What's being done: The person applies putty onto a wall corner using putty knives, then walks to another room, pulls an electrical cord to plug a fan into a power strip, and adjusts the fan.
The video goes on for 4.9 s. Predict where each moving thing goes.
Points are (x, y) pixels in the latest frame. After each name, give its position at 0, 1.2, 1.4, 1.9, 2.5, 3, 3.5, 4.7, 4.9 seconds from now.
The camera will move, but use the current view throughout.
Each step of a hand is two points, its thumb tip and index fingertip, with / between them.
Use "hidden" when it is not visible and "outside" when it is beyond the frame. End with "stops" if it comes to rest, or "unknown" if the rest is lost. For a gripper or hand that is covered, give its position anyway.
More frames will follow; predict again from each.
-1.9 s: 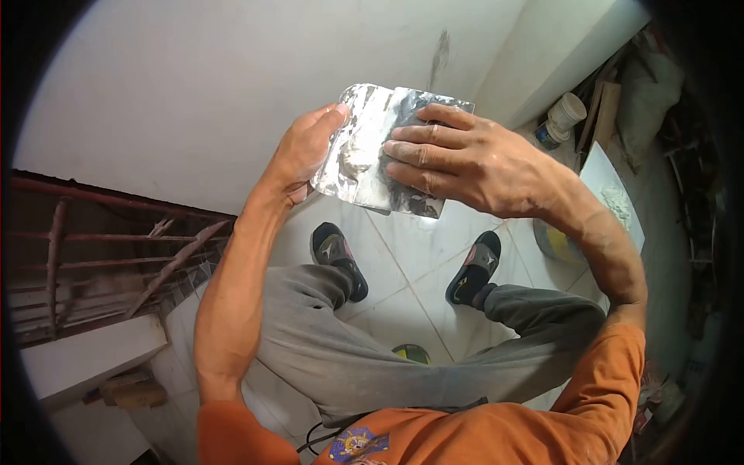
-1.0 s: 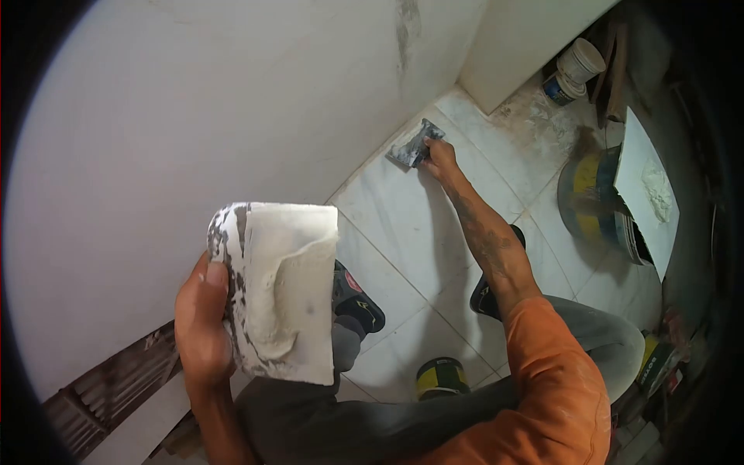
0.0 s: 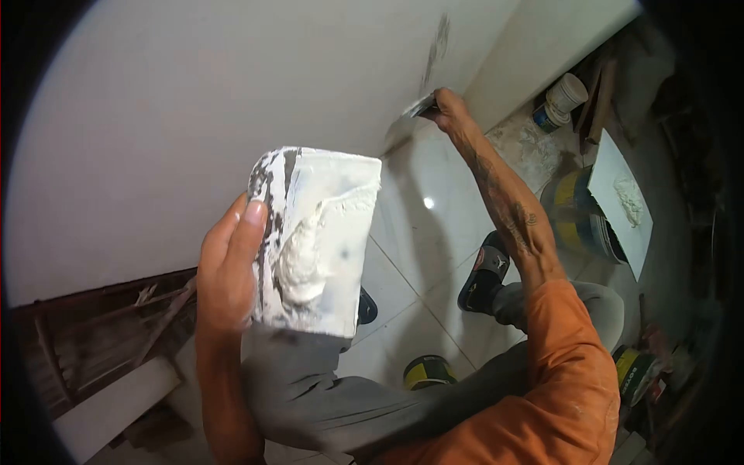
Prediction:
wide putty-covered scraper with rounded corner: (314, 241) (298, 231) (302, 230) (271, 240) (271, 229) (262, 256) (263, 259) (237, 252) (247, 265)
shiny dark steel putty knife: (421, 107) (369, 266) (377, 246) (406, 176) (384, 165) (391, 138) (390, 61) (402, 193) (391, 191)
left hand: (252, 202)/(287, 192) (277, 198)/(311, 196) (265, 201)/(292, 194) (217, 215)/(246, 203) (217, 208)/(244, 201) (205, 231)/(236, 216) (208, 240)/(244, 232) (186, 243)/(214, 226) (195, 249)/(224, 238)
right hand: (431, 94)/(424, 88) (400, 301)/(354, 282) (409, 276)/(364, 264) (414, 167)/(411, 167) (390, 155)/(387, 152) (399, 125)/(392, 118) (409, 33)/(400, 34) (426, 190)/(415, 187) (399, 182)/(394, 181)

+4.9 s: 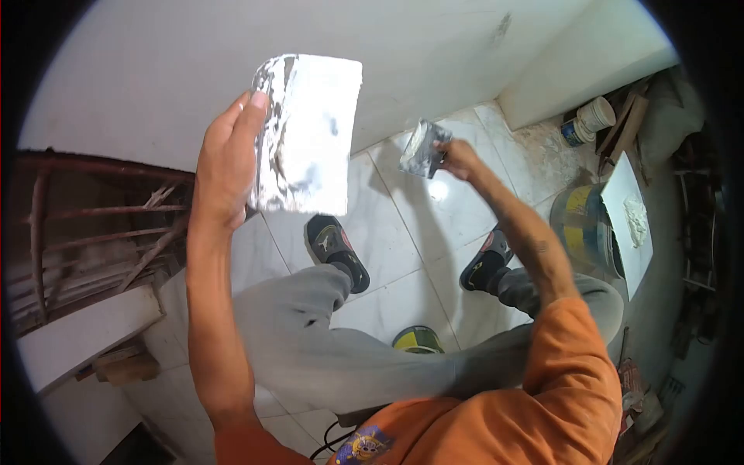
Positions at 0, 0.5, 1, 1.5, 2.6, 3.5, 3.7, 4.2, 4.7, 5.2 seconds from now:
wide putty-covered scraper with rounded corner: (305, 134) (311, 133) (303, 135) (305, 143) (311, 139) (308, 153) (305, 153) (297, 165) (306, 160) (357, 153)
shiny dark steel putty knife: (424, 149) (398, 143) (399, 129) (421, 68) (417, 144) (384, 151) (384, 147) (384, 127) (420, 33) (419, 148)
left hand: (260, 96)/(288, 104) (270, 100)/(286, 109) (263, 95)/(289, 104) (265, 105)/(294, 115) (277, 103)/(302, 116) (279, 128)/(284, 151) (276, 128)/(283, 151) (270, 129)/(272, 153) (278, 118)/(290, 139) (329, 103)/(342, 119)
right hand: (435, 141)/(429, 140) (404, 140)/(401, 137) (407, 118)/(404, 113) (441, 54)/(431, 50) (427, 171)/(400, 166) (390, 148)/(388, 144) (384, 138)/(383, 137) (393, 114)/(387, 110) (444, 17)/(432, 15) (428, 145)/(425, 139)

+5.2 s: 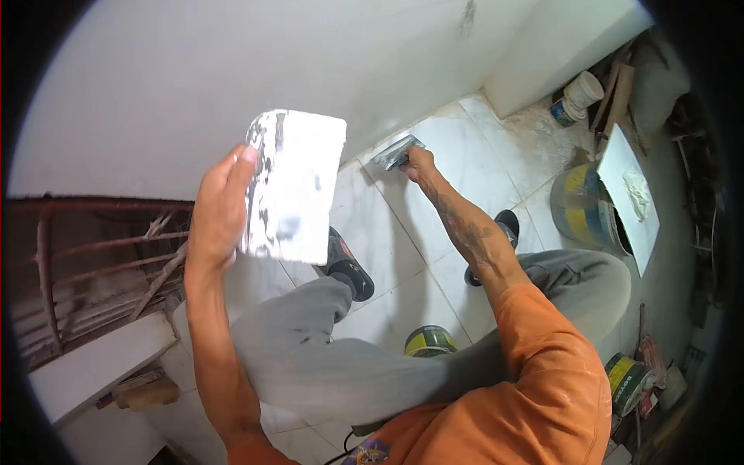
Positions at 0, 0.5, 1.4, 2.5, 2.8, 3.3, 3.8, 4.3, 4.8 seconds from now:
wide putty-covered scraper with rounded corner: (291, 186) (289, 167) (279, 188) (292, 176) (290, 182) (291, 189) (300, 173) (308, 168) (303, 180)
shiny dark steel putty knife: (396, 152) (381, 145) (370, 49) (405, 120) (408, 87) outside (428, 119) (422, 105) (443, 25)
left hand: (251, 148)/(274, 155) (251, 137)/(270, 142) (243, 156)/(269, 160) (256, 149)/(271, 161) (255, 146)/(275, 160) (259, 149)/(283, 158) (268, 137)/(282, 149) (272, 135)/(287, 147) (271, 137)/(296, 149)
right hand: (404, 148)/(402, 142) (387, 132)/(384, 131) (391, 21)/(387, 25) (415, 110)/(410, 108) (424, 70)/(416, 71) outside (439, 110)/(435, 109) (432, 92)/(426, 91) (464, 5)/(451, 9)

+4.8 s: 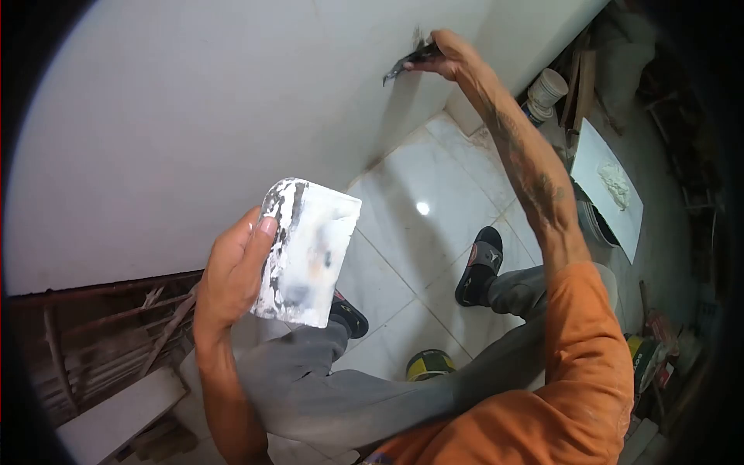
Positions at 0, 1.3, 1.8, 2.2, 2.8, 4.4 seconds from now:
wide putty-covered scraper with rounded corner: (306, 252) (303, 245) (298, 256) (307, 256) (308, 238) (312, 222)
shiny dark steel putty knife: (409, 62) (386, 147) (391, 76) (463, 33) (390, 143) (408, 120)
left hand: (271, 217)/(293, 221) (263, 221)/(276, 230) (264, 220)/(284, 226) (275, 222)/(291, 227) (272, 204)/(283, 220) (277, 196)/(281, 212)
right hand: (427, 38)/(415, 43) (395, 135)/(389, 135) (407, 49)/(395, 53) (511, 15)/(494, 5) (395, 132)/(389, 131) (416, 107)/(409, 105)

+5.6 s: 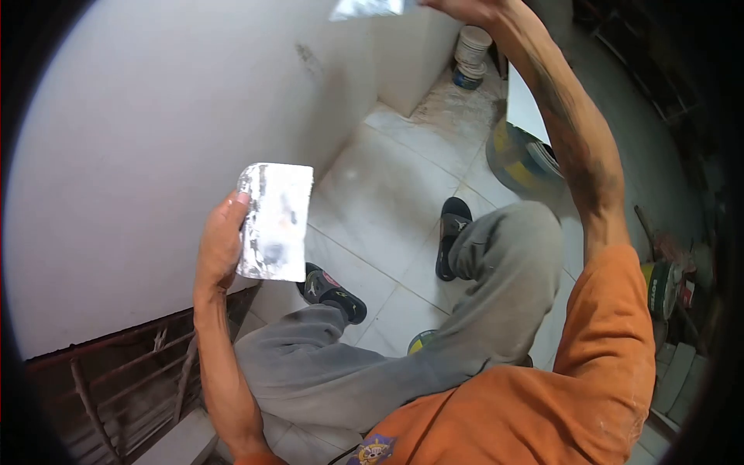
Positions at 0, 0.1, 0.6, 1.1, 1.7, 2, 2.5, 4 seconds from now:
wide putty-covered scraper with rounded corner: (274, 221) (273, 219) (269, 209) (347, 220) (396, 248) (408, 253) (456, 268) (568, 239)
shiny dark steel putty knife: (370, 8) (465, 32) (595, 205) (618, 194) (598, 173) (594, 167) (602, 189) (608, 254)
left hand: (243, 195)/(263, 195) (241, 195)/(262, 196) (240, 200)/(259, 191) (308, 201)/(332, 191) (366, 213)/(382, 211) (379, 221)/(395, 214) (429, 237)/(442, 249) (542, 230)/(556, 209)
right hand: outside (503, 17)/(483, 15) (612, 206)/(608, 198) (624, 214)/(624, 197) (602, 193)/(597, 173) (602, 189)/(598, 168) (614, 182)/(602, 165) (616, 265)/(619, 262)

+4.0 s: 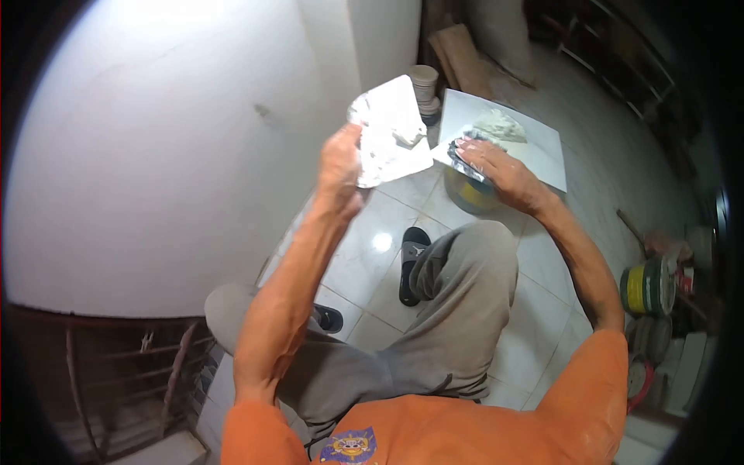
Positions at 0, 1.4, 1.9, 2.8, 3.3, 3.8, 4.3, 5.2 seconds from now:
wide putty-covered scraper with rounded corner: (391, 131) (374, 152) (393, 149) (387, 136) (381, 162) (378, 166) (375, 166) (370, 155)
shiny dark steel putty knife: (463, 156) (504, 150) (537, 106) (471, 135) (516, 145) (490, 135) (513, 140) (396, 163)
left hand: (360, 121)/(378, 120) (346, 133)/(364, 137) (360, 130)/(378, 134) (352, 125)/(375, 119) (355, 147)/(371, 146) (353, 149)/(369, 149) (349, 150)/(365, 150) (349, 148)/(372, 144)
right hand: (486, 170)/(466, 153) (523, 166)/(515, 157) (554, 123)/(547, 124) (491, 157)/(476, 136) (524, 158)/(513, 142) (510, 146)/(502, 139) (526, 150)/(519, 143) (416, 172)/(390, 151)

